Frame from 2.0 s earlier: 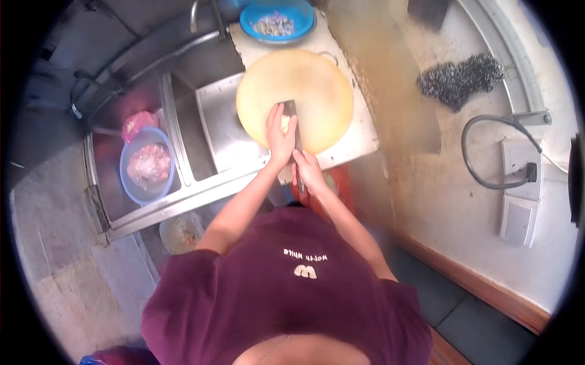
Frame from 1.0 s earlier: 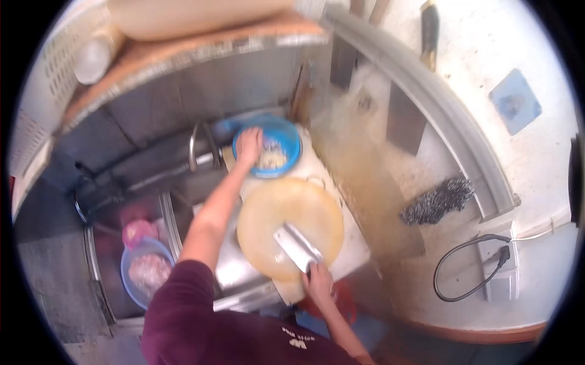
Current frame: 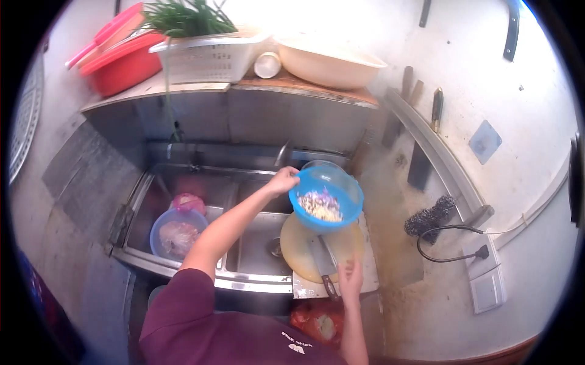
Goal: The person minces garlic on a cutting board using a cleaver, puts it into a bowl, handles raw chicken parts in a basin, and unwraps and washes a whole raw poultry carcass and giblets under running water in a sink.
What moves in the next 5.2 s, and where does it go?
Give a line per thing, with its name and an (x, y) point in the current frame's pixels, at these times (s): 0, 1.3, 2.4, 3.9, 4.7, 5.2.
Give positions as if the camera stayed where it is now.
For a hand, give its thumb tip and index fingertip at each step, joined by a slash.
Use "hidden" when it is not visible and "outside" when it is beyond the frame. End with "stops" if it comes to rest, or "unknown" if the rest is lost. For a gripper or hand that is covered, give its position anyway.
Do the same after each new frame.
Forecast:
minced garlic: (324, 213) (240, 229) (228, 234) (189, 240) (325, 216) hidden
bright blue plastic bowl: (326, 197) (228, 217) (215, 224) (178, 232) (300, 197) (368, 71)
beige plastic basin: (329, 62) (327, 63) (359, 85) (265, 267) (259, 272) (258, 266)
raw chicken leg: hidden hidden (333, 65) (252, 258) (241, 264) (248, 263)
raw chicken leg: hidden hidden (360, 81) (274, 252) (272, 262) (274, 258)
raw chicken leg: hidden hidden (367, 112) (285, 276) (283, 278) (283, 281)
raw chicken leg: hidden hidden (331, 95) (261, 282) (257, 284) (258, 287)
left hand: (298, 181)/(299, 175) (202, 233)/(205, 221) (192, 243)/(193, 233) (165, 258)/(162, 252) (254, 199)/(261, 180) (344, 64)/(339, 62)
right hand: (342, 266)/(353, 256) (363, 48)/(368, 70) (387, 129)/(387, 121) (299, 289)/(297, 284) (295, 289)/(294, 284) (294, 290)/(295, 283)

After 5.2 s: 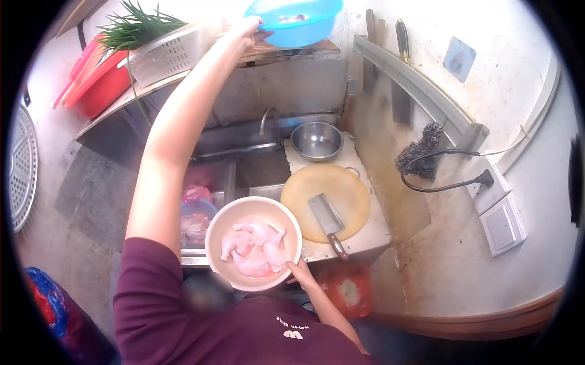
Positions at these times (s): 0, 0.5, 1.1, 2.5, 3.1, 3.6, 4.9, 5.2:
bright blue plastic bowl: (294, 18) hidden hidden (206, 76) hidden hidden hidden hidden
beige plastic basin: (253, 244) (253, 246) (249, 220) (221, 193) (243, 239) stops
raw chicken leg: (237, 242) (235, 243) (229, 221) hidden (234, 235) (231, 236) (216, 225) (216, 225)
raw chicken leg: (261, 232) (258, 232) (249, 201) hidden (244, 224) (247, 230) hidden hidden
raw chicken leg: (275, 254) (273, 255) (270, 225) hidden (260, 246) (261, 252) stops
raw chicken leg: (251, 265) (250, 265) (257, 241) hidden (239, 256) stops
left hand: (263, 21)/(261, 21) (257, 120)/(254, 109) (269, 215)/(249, 206) (253, 175)/(238, 173) (226, 241)/(222, 235) (234, 245)/(224, 230) (210, 235)/(210, 232) (209, 236)/(211, 233)
right hand: (287, 261)/(290, 254) (285, 264)/(287, 258) (277, 241)/(280, 230) (243, 212)/(240, 191) (275, 257)/(279, 244) stops

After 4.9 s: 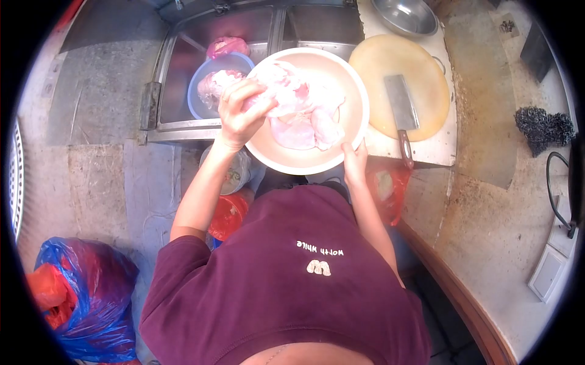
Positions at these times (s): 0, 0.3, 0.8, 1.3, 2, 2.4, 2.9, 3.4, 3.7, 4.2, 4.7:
raw chicken leg: (282, 89) (283, 90) (286, 90) (286, 94) (287, 109) stops
raw chicken leg: hidden hidden hidden hidden (314, 89) (314, 91) (310, 89) (307, 75) (311, 77) (306, 82) (316, 89)
left hand: (268, 103)/(273, 101) (265, 105)/(274, 103) (269, 107)/(277, 103) (280, 96)/(278, 80) (312, 94)/(299, 73) (313, 98)/(305, 77) (298, 87)/(298, 81) (296, 78)/(301, 78) (306, 77)/(307, 74) (303, 81)/(303, 76) (309, 81)/(307, 69)

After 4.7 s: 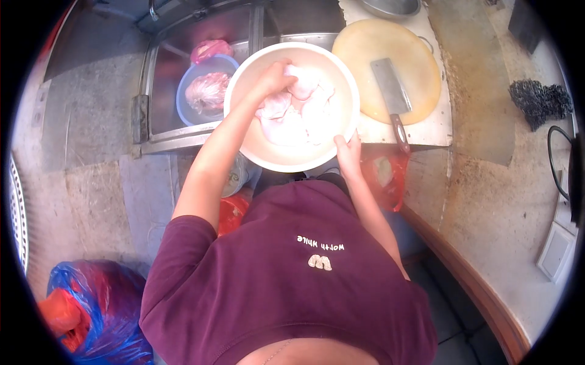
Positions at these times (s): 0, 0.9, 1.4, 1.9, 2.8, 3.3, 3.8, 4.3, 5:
beige plastic basin: (292, 107) (292, 106) (293, 107) (293, 107) (292, 109) (291, 108) (291, 108) (291, 108) (283, 70)
raw chicken leg: (275, 105) (265, 100) (258, 100) (259, 99) (269, 104) (268, 104) (268, 104) (271, 101) (261, 67)
raw chicken leg: (302, 82) (301, 85) hidden hidden (299, 88) (298, 87) (298, 86) (297, 87) (291, 53)
raw chicken leg: (315, 119) (317, 118) (312, 103) (313, 108) (313, 113) (313, 111) (313, 111) (313, 111) (305, 76)
raw chicken leg: (283, 130) (289, 136) (287, 132) (286, 131) (287, 134) (290, 134) (286, 132) (284, 131) (273, 94)
left hand: (294, 75)/(290, 63) (323, 119)/(312, 97) (307, 95)/(305, 87) (298, 104)/(298, 103) (283, 150)/(274, 127) (285, 150)/(278, 128) (266, 148)/(269, 126) (269, 121)/(263, 118) (209, 82)/(215, 82)
right hand: (338, 137)/(344, 120) (338, 135)/(343, 119) (338, 135)/(344, 119) (338, 135)/(343, 119) (339, 134)/(344, 118) (338, 134)/(343, 118) (338, 134)/(343, 119) (335, 137)/(334, 130) (320, 100)/(317, 93)

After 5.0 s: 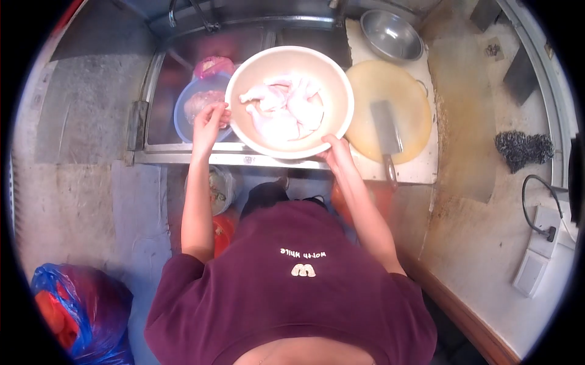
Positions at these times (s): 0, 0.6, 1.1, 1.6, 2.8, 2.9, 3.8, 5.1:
beige plastic basin: (290, 102) (304, 52) (301, 54) (301, 52) (401, 114) stops
raw chicken leg: (269, 96) (292, 45) (288, 47) (287, 45) (396, 97) stops
raw chicken leg: (298, 86) (311, 42) (313, 47) (311, 44) (416, 107) stops
raw chicken leg: (308, 110) (313, 65) (310, 69) (309, 66) (402, 131) stops
raw chicken leg: (276, 124) (284, 67) (281, 70) (281, 68) (374, 115) stops
left hand: (222, 105)/(227, 106) (215, 86)/(219, 88) (248, 66)/(250, 70) (270, 63)/(266, 74) (366, 108)/(360, 114) (351, 82)/(342, 90) (335, 26)/(342, 32) (322, 49)/(323, 52)
right hand: (324, 137)/(320, 130) (312, 84)/(311, 82) (312, 85)/(309, 87) (323, 122)/(319, 120) (344, 152)/(338, 149) (340, 149)/(334, 146) (321, 84)/(316, 83) (320, 53)/(330, 51)

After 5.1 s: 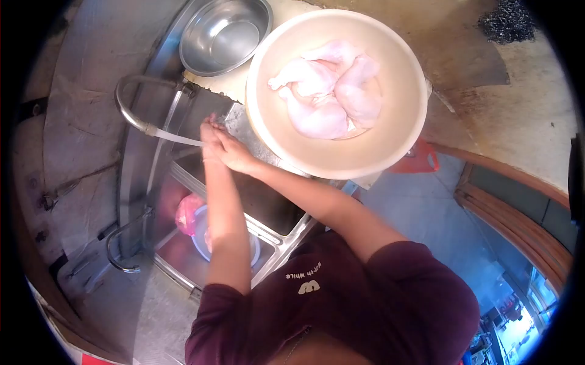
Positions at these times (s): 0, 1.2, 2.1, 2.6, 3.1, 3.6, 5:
raw chicken leg: (309, 77) (313, 76) (331, 117) (307, 90) (323, 68) (325, 88) (333, 105)
left hand: (210, 115)/(215, 117) (209, 111)/(213, 112) (246, 124)/(234, 110) (261, 183)/(252, 178) (245, 174)/(245, 165) (301, 114)/(312, 98) (330, 129)/(317, 110)
right hand: (213, 144)/(215, 125) (281, 92)/(279, 82) (243, 71)/(253, 114) (280, 84)/(276, 75) (325, 38)/(321, 36) (344, 28)/(333, 33) (369, 59)/(355, 59)

